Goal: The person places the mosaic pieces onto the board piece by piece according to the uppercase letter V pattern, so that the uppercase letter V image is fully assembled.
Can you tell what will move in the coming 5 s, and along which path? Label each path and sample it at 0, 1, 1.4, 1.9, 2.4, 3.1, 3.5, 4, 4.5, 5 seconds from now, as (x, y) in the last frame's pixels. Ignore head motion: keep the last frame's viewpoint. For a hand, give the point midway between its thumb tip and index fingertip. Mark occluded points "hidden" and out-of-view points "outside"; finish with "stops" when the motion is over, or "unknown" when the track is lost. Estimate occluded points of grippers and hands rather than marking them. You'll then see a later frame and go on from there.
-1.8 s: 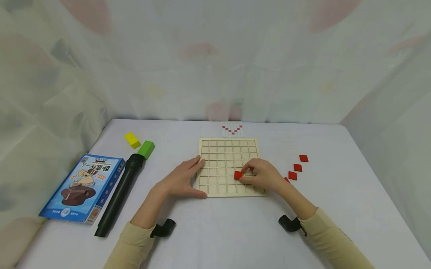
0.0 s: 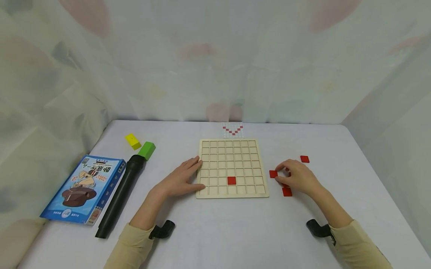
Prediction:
red square mosaic tile: (273, 174) (245, 172) (229, 172) (222, 172) stops
red square mosaic tile: (299, 168) (299, 168) (299, 168) (299, 168) (299, 168) (299, 168) (299, 168) (299, 168) (295, 165) (274, 160)
right hand: (274, 176) (243, 175) (227, 174) (220, 173) (223, 172) (268, 168) (292, 168) (297, 169) (292, 167) (271, 162)

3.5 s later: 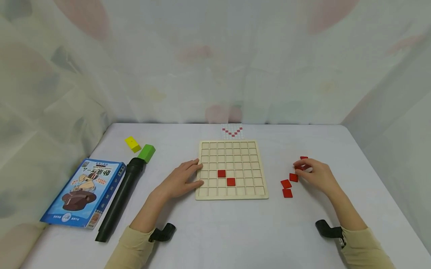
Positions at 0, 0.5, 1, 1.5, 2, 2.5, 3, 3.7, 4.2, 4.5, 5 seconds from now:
red square mosaic tile: (298, 168) (298, 169) (294, 167) (274, 161) (248, 163) (225, 165) (215, 165) stops
right hand: (292, 169) (297, 171) (292, 168) (271, 163) (243, 165) (220, 167) (210, 167) (210, 169) (230, 162) (249, 162) (279, 171)

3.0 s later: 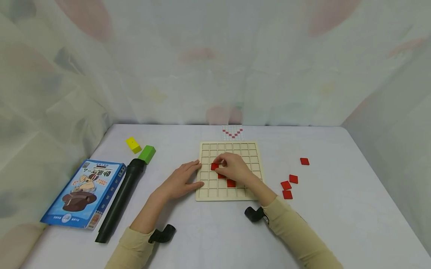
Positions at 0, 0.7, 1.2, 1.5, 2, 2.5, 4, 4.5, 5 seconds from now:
red square mosaic tile: (294, 179) (294, 179) (294, 179) (294, 179) (294, 178) (294, 178) (255, 171) (231, 169) (211, 163)
right hand: (210, 168) (210, 170) (230, 164) (249, 163) (280, 172) (291, 180) (251, 173) (226, 171) (207, 165)

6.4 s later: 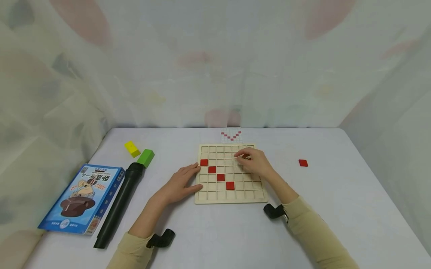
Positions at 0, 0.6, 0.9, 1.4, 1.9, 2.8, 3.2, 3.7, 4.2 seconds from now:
red square mosaic tile: (303, 163) (303, 163) (303, 163) (304, 162) (300, 161) (272, 163) (257, 167) (242, 173) (238, 176)
right hand: (232, 158) (267, 158) (284, 160) (302, 163) (298, 163) (269, 165) (253, 168) (238, 175) (234, 178)

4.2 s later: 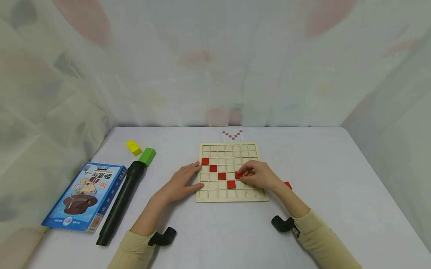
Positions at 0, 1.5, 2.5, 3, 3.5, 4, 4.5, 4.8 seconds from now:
red square mosaic tile: (288, 185) (285, 185) (276, 180) (262, 172) (251, 169) (247, 168) stops
right hand: (235, 177) (279, 185) (274, 181) (260, 174) (249, 171) (245, 170) (252, 168) (262, 172)

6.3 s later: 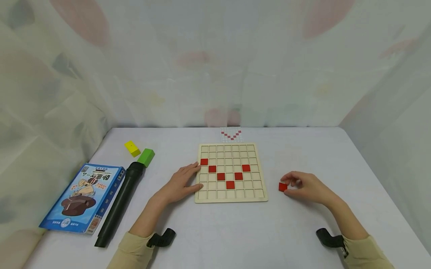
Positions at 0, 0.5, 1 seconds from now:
red square mosaic tile: (283, 187) (273, 179) (261, 169)
right hand: (280, 188) (270, 179) (258, 171)

